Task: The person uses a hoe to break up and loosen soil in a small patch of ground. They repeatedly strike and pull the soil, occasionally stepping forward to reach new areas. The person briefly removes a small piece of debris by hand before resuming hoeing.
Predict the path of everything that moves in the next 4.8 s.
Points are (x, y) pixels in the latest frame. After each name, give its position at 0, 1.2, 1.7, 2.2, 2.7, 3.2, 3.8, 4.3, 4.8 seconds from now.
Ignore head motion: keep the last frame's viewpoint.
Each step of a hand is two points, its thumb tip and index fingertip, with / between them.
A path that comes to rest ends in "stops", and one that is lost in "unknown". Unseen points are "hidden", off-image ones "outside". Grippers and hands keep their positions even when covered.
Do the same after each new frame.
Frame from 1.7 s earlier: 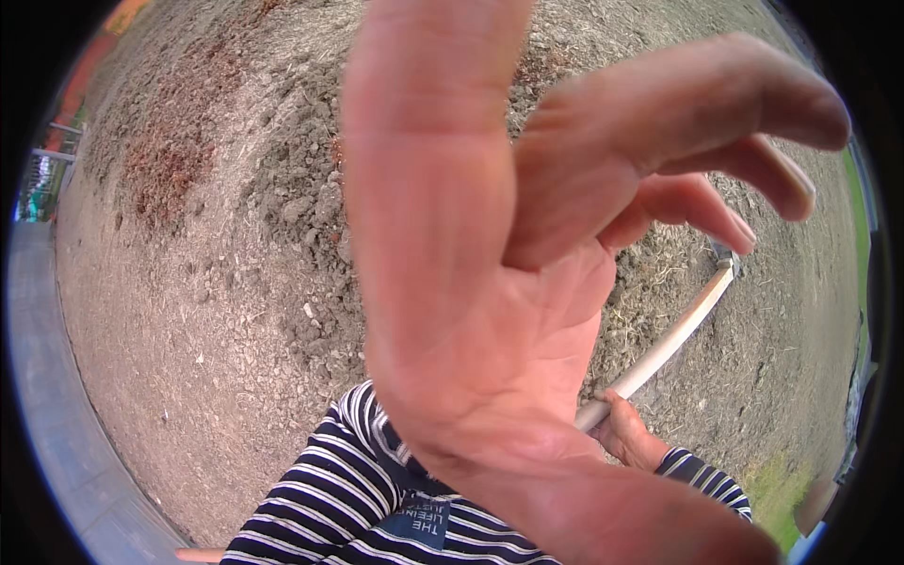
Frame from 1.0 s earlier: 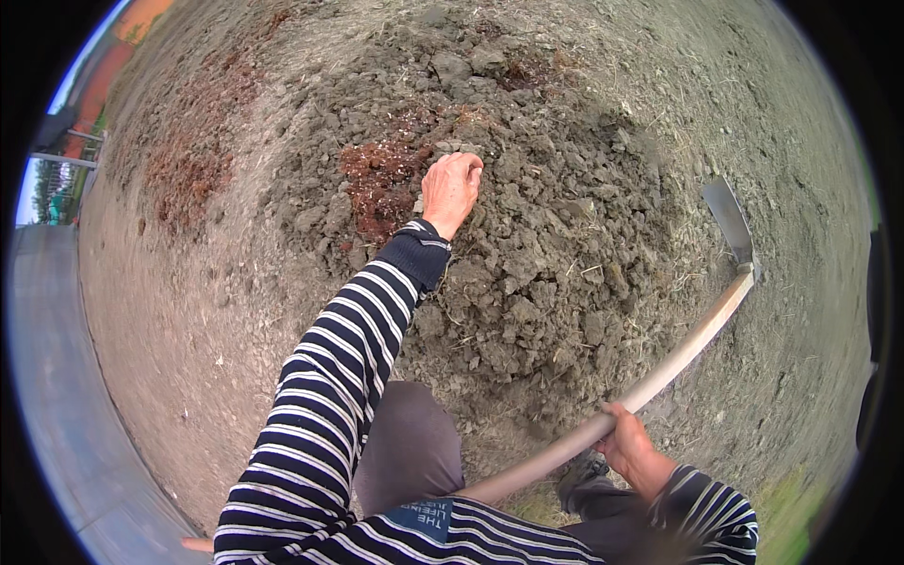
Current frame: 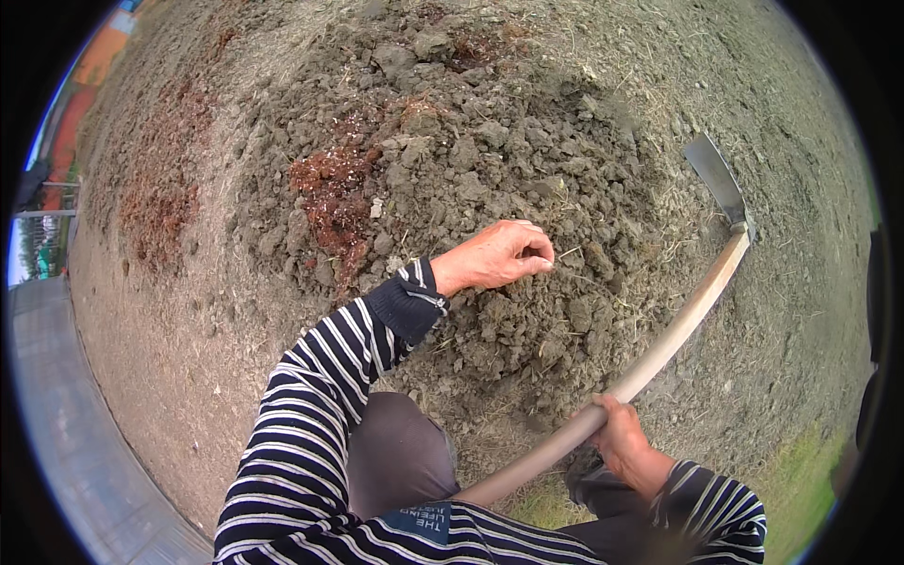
dry straw stalk: hidden hidden (404, 234) (407, 237) (336, 298) hidden hidden hidden hidden
thin curved dry root: hidden hidden (414, 307) (414, 307) (414, 307) (414, 307) (408, 298) (403, 289) (305, 332)
left hand: (544, 270)/(541, 266) (477, 117)/(468, 115) (399, 245)/(387, 242) (407, 253)/(400, 252) (303, 280)/(308, 273) (386, 318)/(393, 306) (396, 315)/(403, 299) (393, 295)/(390, 288) (276, 323)/(272, 322)

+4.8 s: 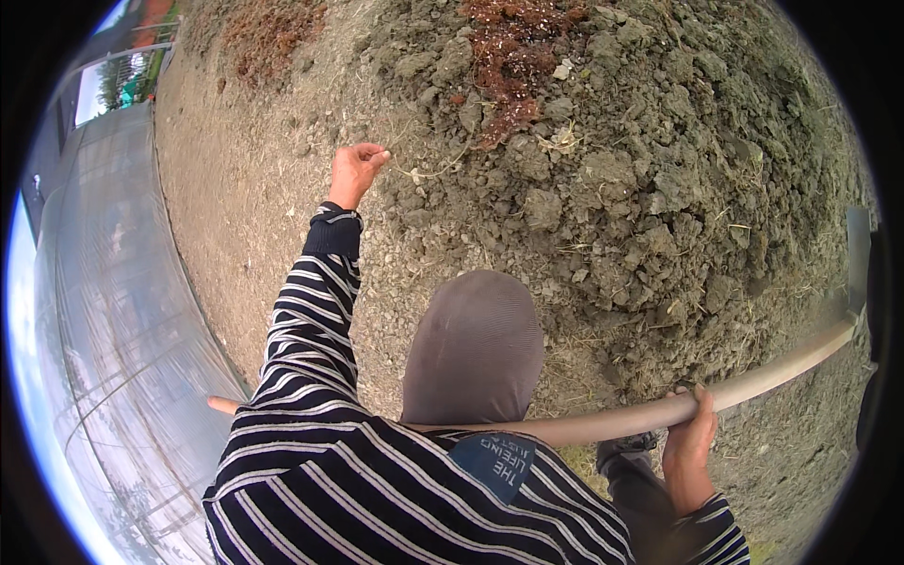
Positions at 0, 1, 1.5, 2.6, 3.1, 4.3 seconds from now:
hoe with long wooden handle: (718, 397) (719, 395) (720, 396) (720, 472) (618, 541) (626, 561)
small tuft of dry grass: (562, 141) (562, 141) (515, 102) hidden hidden hidden
left hand: (388, 154)/(383, 152) (453, 173)/(445, 171) (515, 139)/(503, 133) (321, 491)/(307, 476) (256, 552)/(249, 541) outside
right hand: (705, 387)/(696, 388) (704, 388)/(697, 388) (709, 388)/(696, 387) (774, 412)/(764, 416) (633, 534)/(630, 523) outside/(603, 564)

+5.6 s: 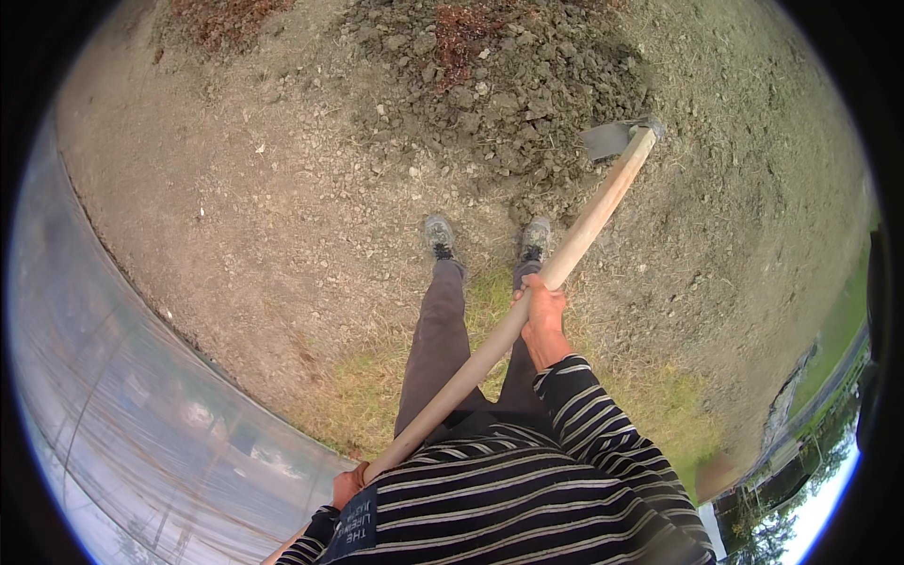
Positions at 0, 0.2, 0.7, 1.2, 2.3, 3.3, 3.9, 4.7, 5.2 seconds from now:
hoe with long wooden handle: (551, 277) (564, 274) (567, 263) (581, 287) (578, 285) (633, 226) (567, 177) (558, 233) (539, 195)
left hand: (384, 474)/(372, 465) (394, 460)/(385, 446) (466, 411)/(461, 398) (562, 313)/(567, 319) (554, 326)/(553, 328) (428, 374)/(420, 361) (486, 444)/(477, 433) (446, 468)/(449, 457) (483, 468)/(477, 457)
right hand: (527, 272)/(536, 275) (552, 260)/(558, 265) (568, 255)/(590, 246) (547, 182)/(556, 166) (642, 202)/(639, 200) (651, 186)/(654, 190) (544, 180)/(552, 180) (537, 224)/(543, 226) (519, 200)/(530, 197)

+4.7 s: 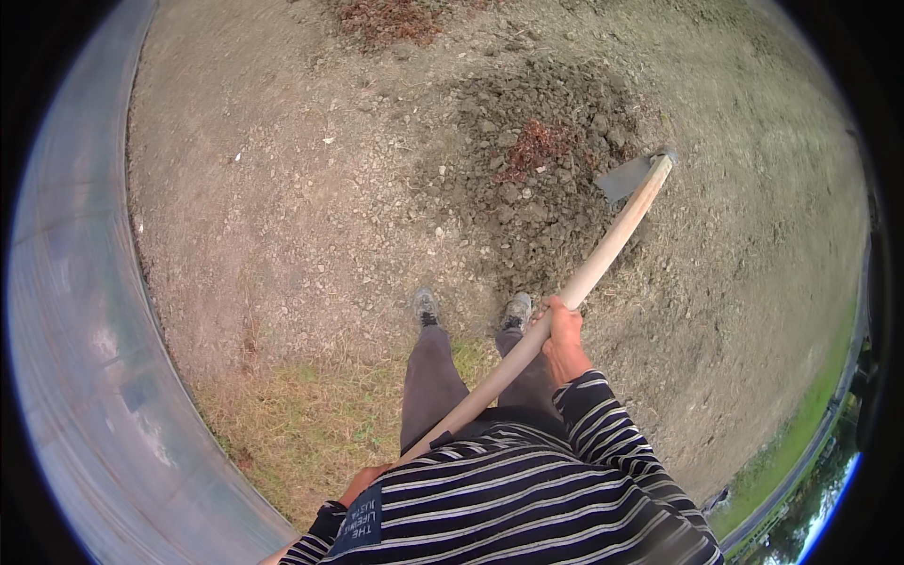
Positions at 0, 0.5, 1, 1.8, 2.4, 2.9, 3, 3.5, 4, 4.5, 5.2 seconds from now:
hoe with long wooden handle: (568, 299) (563, 272) (598, 231) (616, 252) (628, 266) (606, 287) (607, 295) (687, 270) (589, 321) (613, 341) (678, 255)
left hand: (400, 476)/(402, 469) (442, 480)/(434, 472) (490, 453)/(480, 438) (484, 462)/(476, 454) (496, 466)/(489, 456) (499, 472)/(491, 464) (497, 480)/(490, 474) (564, 424)/(560, 409) (521, 475)/(511, 465) (539, 485)/(534, 474) (603, 415)/(594, 408)
right hand: (552, 292)/(554, 296) (545, 272)/(551, 275) (582, 226)/(585, 229) (607, 229)/(611, 231) (617, 252)/(618, 256) (594, 278)/(596, 281) (595, 288)/(596, 292) (680, 253)/(686, 246) (571, 317)/(576, 314) (595, 338)/(603, 335) (667, 253)/(671, 254)

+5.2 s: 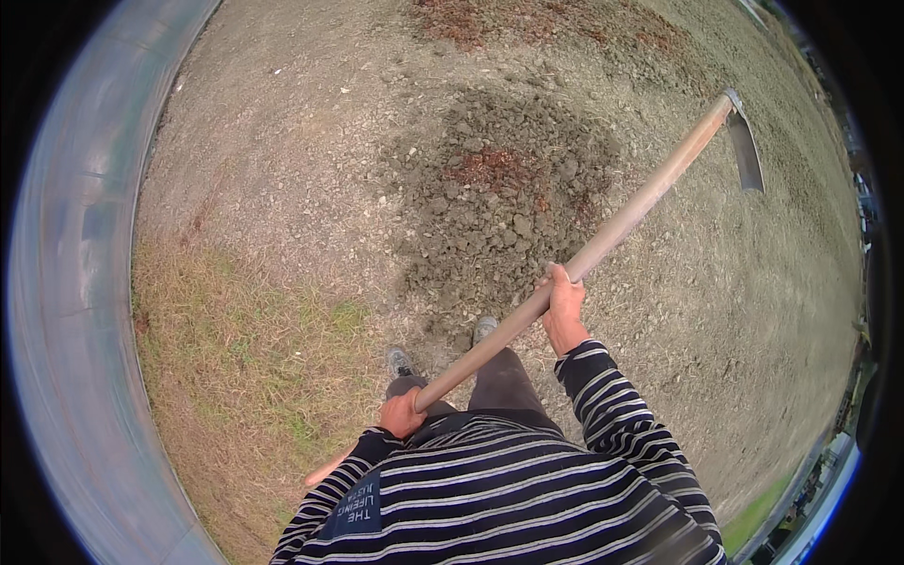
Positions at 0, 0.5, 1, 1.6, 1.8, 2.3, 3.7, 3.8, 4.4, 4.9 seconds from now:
hoe with long wooden handle: (565, 280) (501, 322) (512, 312) (535, 266) (561, 254) (544, 268) (466, 296) (454, 316) (503, 245) (535, 241)
left hand: (422, 415)/(417, 403) (401, 481)/(391, 475) (421, 472)/(417, 463) (456, 429)/(450, 415) (463, 413)/(457, 399) (475, 429)/(468, 424) (427, 471)/(422, 462) (421, 486)/(413, 479) (455, 443)/(448, 426) (467, 436)/(459, 422)
right hand: (548, 267)/(555, 273) (478, 331)/(484, 335) (491, 316)/(502, 318) (517, 271)/(525, 274) (545, 252)/(553, 255) (527, 275)/(537, 279) (444, 305)/(459, 300) (436, 325)/(448, 322) (492, 240)/(499, 243) (524, 234)/(529, 236)

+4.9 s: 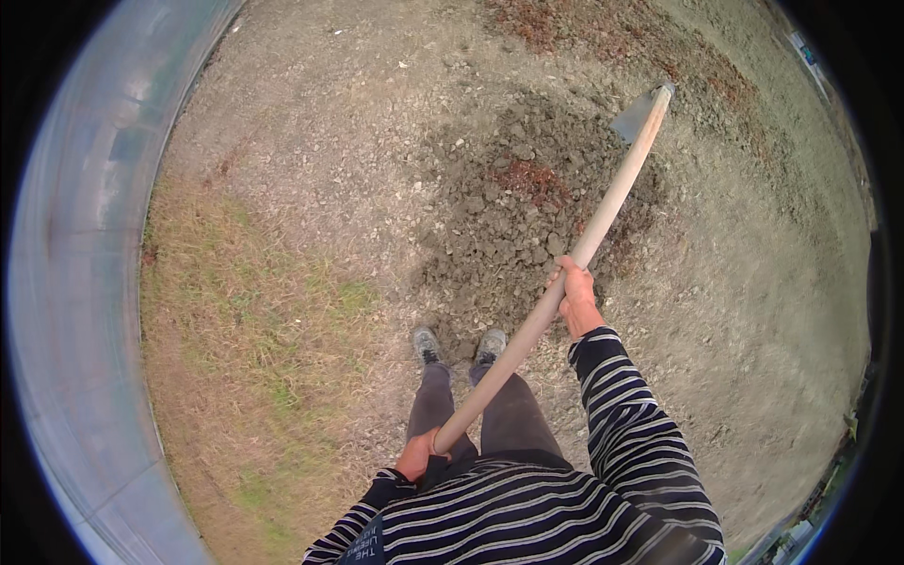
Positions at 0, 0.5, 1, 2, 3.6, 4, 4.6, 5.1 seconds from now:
hoe with long wooden handle: (569, 270) (535, 366) (568, 308) (514, 376) (452, 397) (451, 398) (392, 403) (372, 408)
left hand: (450, 453)/(445, 436) (377, 512)/(382, 500) (417, 466)/(411, 451) (391, 528)/(389, 524) (316, 544)/(309, 536) (316, 528)/(308, 523) (258, 498)/(253, 491) (217, 480)/(215, 472)
right hand: (559, 259)/(564, 263) (512, 364)/(517, 367) (557, 295)/(561, 299) (493, 378)/(506, 377) (449, 378)/(454, 382) (450, 378)/(453, 382) (392, 385)/(394, 390) (356, 395)/(363, 399)

